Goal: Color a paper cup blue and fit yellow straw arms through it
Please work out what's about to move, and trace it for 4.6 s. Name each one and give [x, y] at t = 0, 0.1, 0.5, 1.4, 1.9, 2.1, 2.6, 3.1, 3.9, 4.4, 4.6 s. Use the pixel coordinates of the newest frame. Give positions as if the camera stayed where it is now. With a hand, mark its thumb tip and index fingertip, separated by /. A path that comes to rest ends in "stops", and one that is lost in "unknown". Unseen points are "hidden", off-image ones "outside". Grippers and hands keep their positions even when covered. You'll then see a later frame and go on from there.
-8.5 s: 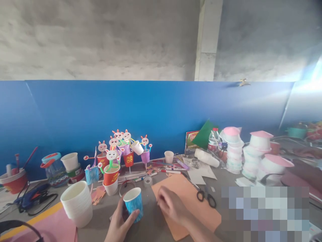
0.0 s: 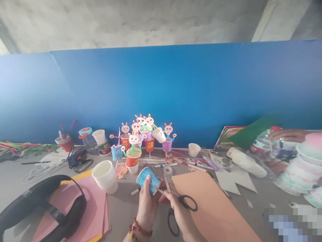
blue-colored paper cup: [149, 181] [151, 181] [151, 182] [155, 180] [155, 179] [154, 179] [156, 180] stops
black-handled scissors: [172, 200] [172, 199] [172, 201] [174, 207] [174, 197] [174, 198] [175, 197] [174, 200] [174, 199] [175, 197] [176, 196]
left hand: [151, 174]/[156, 176] [153, 174]/[157, 176] [153, 174]/[160, 178] [157, 176]/[159, 176] [156, 180]/[159, 181] [155, 181]/[157, 181] [158, 177]/[162, 179] [157, 178]/[161, 179] [157, 178]/[166, 178] stops
right hand: [165, 189]/[158, 193] [165, 190]/[158, 186] [165, 190]/[158, 189] [165, 194]/[164, 204] [167, 189]/[163, 197] [167, 189]/[161, 191] [168, 188]/[163, 189] [166, 190]/[161, 196] [168, 190]/[163, 195] [168, 188]/[162, 190] [169, 186]/[164, 196]

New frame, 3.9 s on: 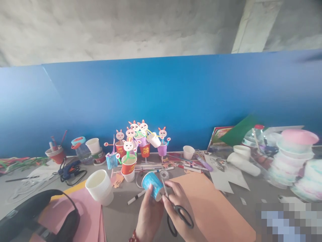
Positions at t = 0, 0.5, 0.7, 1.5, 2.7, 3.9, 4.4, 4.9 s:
left hand: [153, 184]/[162, 183] [155, 185]/[158, 183] [154, 184]/[160, 184] [154, 182]/[158, 183] [154, 183]/[158, 182] [159, 194]/[152, 189] [151, 182]/[155, 184] [150, 186]/[153, 185]
right hand: [164, 196]/[159, 201] [164, 193]/[159, 196] [165, 191]/[161, 202] [166, 189]/[163, 205] [165, 191]/[162, 203] [164, 194]/[158, 190] [167, 194]/[165, 208] [167, 190]/[163, 205]

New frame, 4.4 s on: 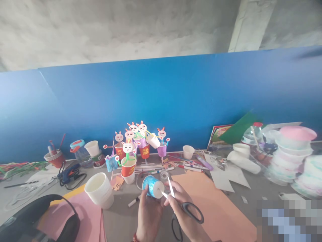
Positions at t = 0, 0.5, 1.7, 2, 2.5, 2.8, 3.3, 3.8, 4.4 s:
black-handled scissors: [175, 203] [174, 201] [172, 204] [172, 205] [172, 204] [172, 203] [170, 203] [180, 195] [183, 192]
left hand: [151, 184]/[155, 185] [150, 188]/[153, 186] [150, 188]/[151, 176] [150, 188]/[149, 176] [149, 188]/[149, 177] [151, 185]/[151, 176] [152, 183]/[155, 183] [147, 184]/[149, 182] [151, 184]/[155, 180]
right hand: [168, 195]/[166, 209] [167, 191]/[164, 207] [167, 192]/[161, 196] [168, 192]/[161, 197] unknown

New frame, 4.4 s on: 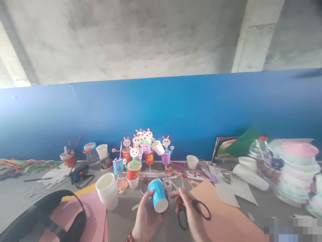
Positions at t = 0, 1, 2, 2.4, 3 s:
blue-colored paper cup: [158, 196] [153, 208] [150, 206] [150, 206] [151, 204]
black-handled scissors: [185, 199] [172, 212] [170, 213] stops
left hand: [155, 188]/[159, 185] [152, 204]/[152, 188] [150, 202]/[149, 201] [151, 203]/[151, 203] [152, 203]/[152, 207]
right hand: [180, 187]/[172, 197] [164, 201]/[164, 221] [163, 204]/[160, 221] [160, 206]/[155, 215] [161, 206]/[156, 213]

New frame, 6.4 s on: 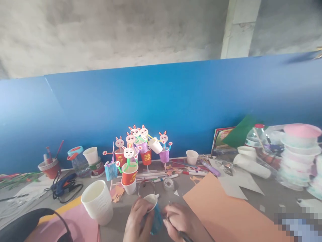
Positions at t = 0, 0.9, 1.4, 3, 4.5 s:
blue-colored paper cup: [153, 212] [152, 203] [156, 219] [157, 193] [152, 201]
black-handled scissors: [175, 228] [175, 215] [178, 232] [175, 222] [177, 224]
left hand: [152, 210]/[155, 215] [150, 213]/[159, 204] [151, 215]/[160, 209] [159, 214]/[159, 218] [147, 206]/[142, 184]
right hand: [162, 216]/[165, 228] [168, 206]/[169, 230] [166, 218]/[174, 236] [170, 211]/[166, 232] [166, 212]/[171, 237]

